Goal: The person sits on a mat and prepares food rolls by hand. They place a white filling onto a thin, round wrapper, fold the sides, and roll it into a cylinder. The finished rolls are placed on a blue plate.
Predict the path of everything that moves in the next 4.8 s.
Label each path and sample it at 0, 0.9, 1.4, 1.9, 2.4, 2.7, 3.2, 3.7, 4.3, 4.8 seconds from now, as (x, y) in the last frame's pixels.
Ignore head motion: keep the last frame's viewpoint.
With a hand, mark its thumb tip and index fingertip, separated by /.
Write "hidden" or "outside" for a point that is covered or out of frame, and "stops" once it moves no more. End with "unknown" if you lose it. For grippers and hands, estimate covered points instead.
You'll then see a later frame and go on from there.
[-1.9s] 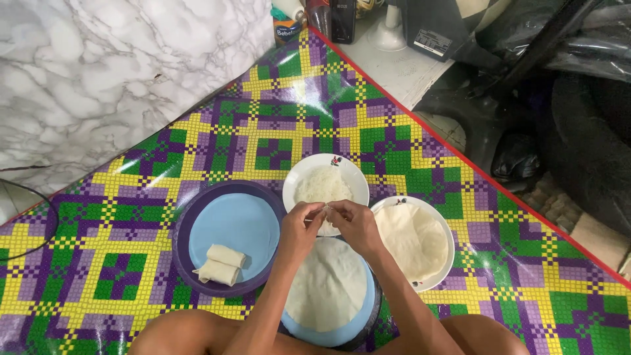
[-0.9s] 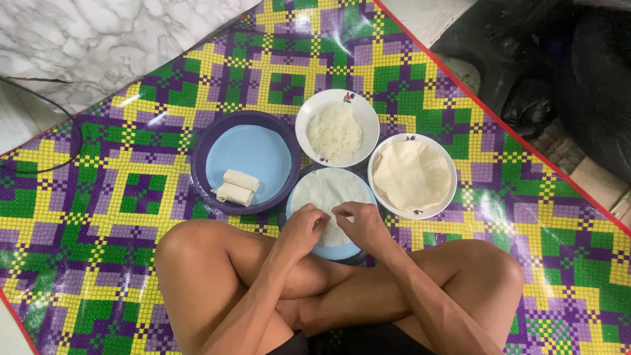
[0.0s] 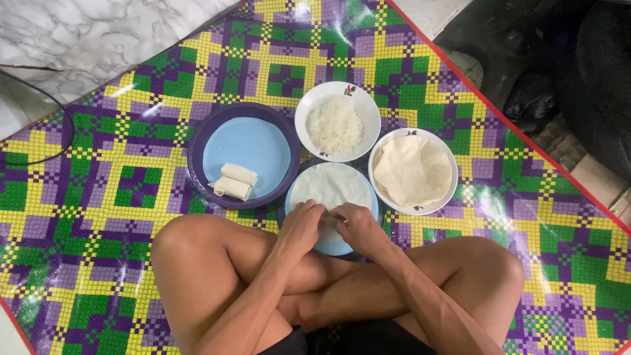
left hand: (316, 227)/(321, 215) (321, 226)/(325, 218) (323, 223)/(327, 214) (326, 216)/(326, 216) (325, 211)/(321, 216) (323, 214)/(322, 216) (326, 210)/(325, 213) stops
right hand: (339, 223)/(330, 219) (340, 229)/(342, 220) (342, 219)/(349, 215) (349, 218)/(347, 220) (342, 213)/(345, 214) (344, 207)/(338, 208) (340, 210)/(342, 214) (341, 210)/(348, 221) (344, 212)/(345, 217) (341, 207)/(343, 218)

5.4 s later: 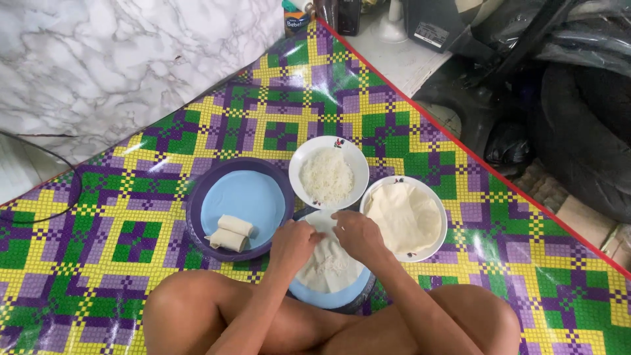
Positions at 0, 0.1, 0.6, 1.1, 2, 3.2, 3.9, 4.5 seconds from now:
left hand: (321, 234)/(311, 247) (312, 215)/(316, 212) (306, 205)/(310, 202) (312, 234)/(311, 216) (319, 267)/(317, 265) (310, 199)/(314, 194) (311, 198)/(315, 193) (312, 215)/(315, 200)
right hand: (336, 227)/(336, 219) (332, 215)/(331, 209) (326, 192)/(326, 193) (338, 227)/(336, 225) (335, 259)/(334, 257) (326, 196)/(326, 187) (331, 192)/(332, 192) (343, 221)/(336, 213)

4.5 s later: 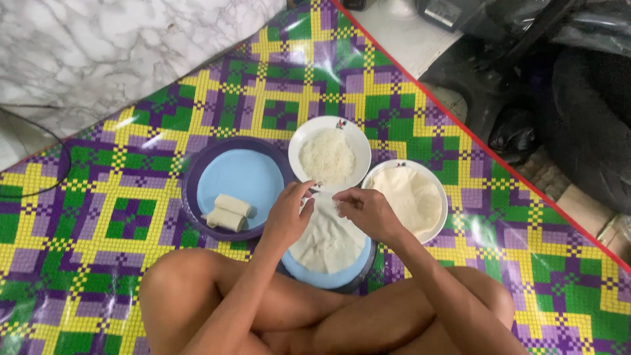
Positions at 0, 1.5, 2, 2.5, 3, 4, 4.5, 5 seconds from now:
left hand: (311, 201)/(314, 185) (315, 257)/(318, 244) (316, 250)/(317, 242) (315, 252)/(319, 244) (320, 249)/(319, 237) (310, 179)/(311, 175) (314, 203)/(314, 195) (314, 251)/(318, 240)
right hand: (343, 207)/(335, 199) (334, 257)/(335, 243) (333, 252)/(335, 242) (338, 246)/(340, 243) (340, 242)/(341, 243) (331, 175)/(330, 174) (342, 204)/(343, 202) (341, 248)/(345, 252)

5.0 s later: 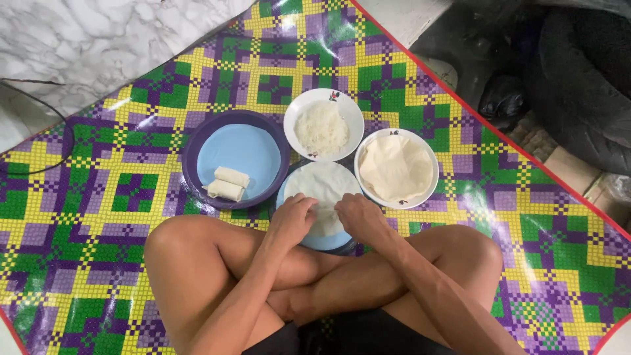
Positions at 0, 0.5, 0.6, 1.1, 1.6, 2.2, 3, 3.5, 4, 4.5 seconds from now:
left hand: (313, 213)/(316, 204) (318, 218)/(317, 211) (318, 220)/(318, 206) (315, 199)/(314, 201) (310, 157)/(311, 153) (308, 145)/(311, 141) (328, 180)/(330, 174) (317, 208)/(322, 207) (312, 198)/(315, 196) (316, 219)/(316, 207)
right hand: (338, 210)/(343, 214) (335, 214)/(335, 208) (335, 213)/(333, 205) (335, 206)/(340, 210) (330, 157)/(328, 152) (326, 144)/(326, 143) (332, 175)/(331, 174) (336, 211)/(339, 211) (324, 218)/(322, 202) (328, 216)/(333, 208)

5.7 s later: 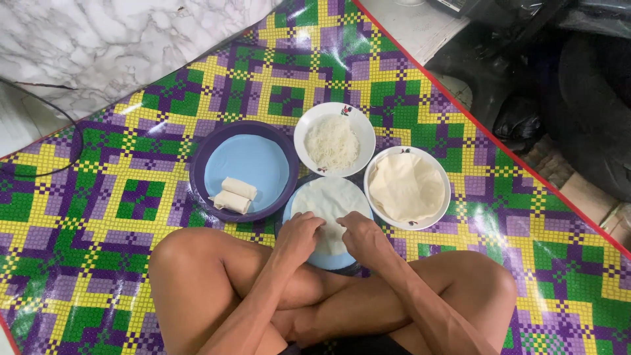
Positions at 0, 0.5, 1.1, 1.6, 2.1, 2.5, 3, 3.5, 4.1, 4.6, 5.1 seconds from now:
left hand: (317, 233)/(321, 227) (312, 229)/(319, 222) (316, 223)/(319, 215) (322, 233)/(320, 229) (321, 231)/(322, 223) (326, 229)/(321, 227) (318, 176)/(319, 173) (325, 161)/(320, 162) (337, 182)/(334, 183) (327, 228)/(322, 230) (317, 235)/(320, 223)
right hand: (344, 228)/(340, 225) (347, 229)/(338, 218) (328, 232)/(326, 228) (339, 229)/(338, 222) (345, 232)/(340, 220) (340, 230)/(340, 230) (347, 174)/(344, 167) (341, 165)/(336, 159) (354, 184)/(336, 175) (351, 224)/(342, 216) (335, 233)/(339, 225)

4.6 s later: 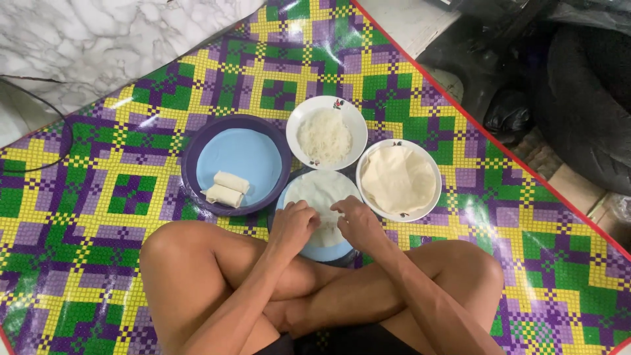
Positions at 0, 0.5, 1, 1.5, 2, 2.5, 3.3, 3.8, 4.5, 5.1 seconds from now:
left hand: (317, 221)/(313, 223) (308, 228)/(312, 216) (308, 228)/(310, 221) (314, 223)/(314, 211) (318, 221)/(313, 226) (302, 218)/(304, 214) (311, 215)/(312, 218) (310, 163)/(312, 160) (317, 147)/(318, 148) (327, 195)/(326, 192)
right hand: (342, 217)/(333, 209) (326, 226)/(329, 218) (329, 222)/(330, 221) (339, 213)/(333, 208) (335, 211)/(335, 215) (325, 216)/(329, 221) (335, 214)/(337, 220) (337, 160)/(335, 153) (332, 144)/(330, 141) (336, 194)/(334, 189)

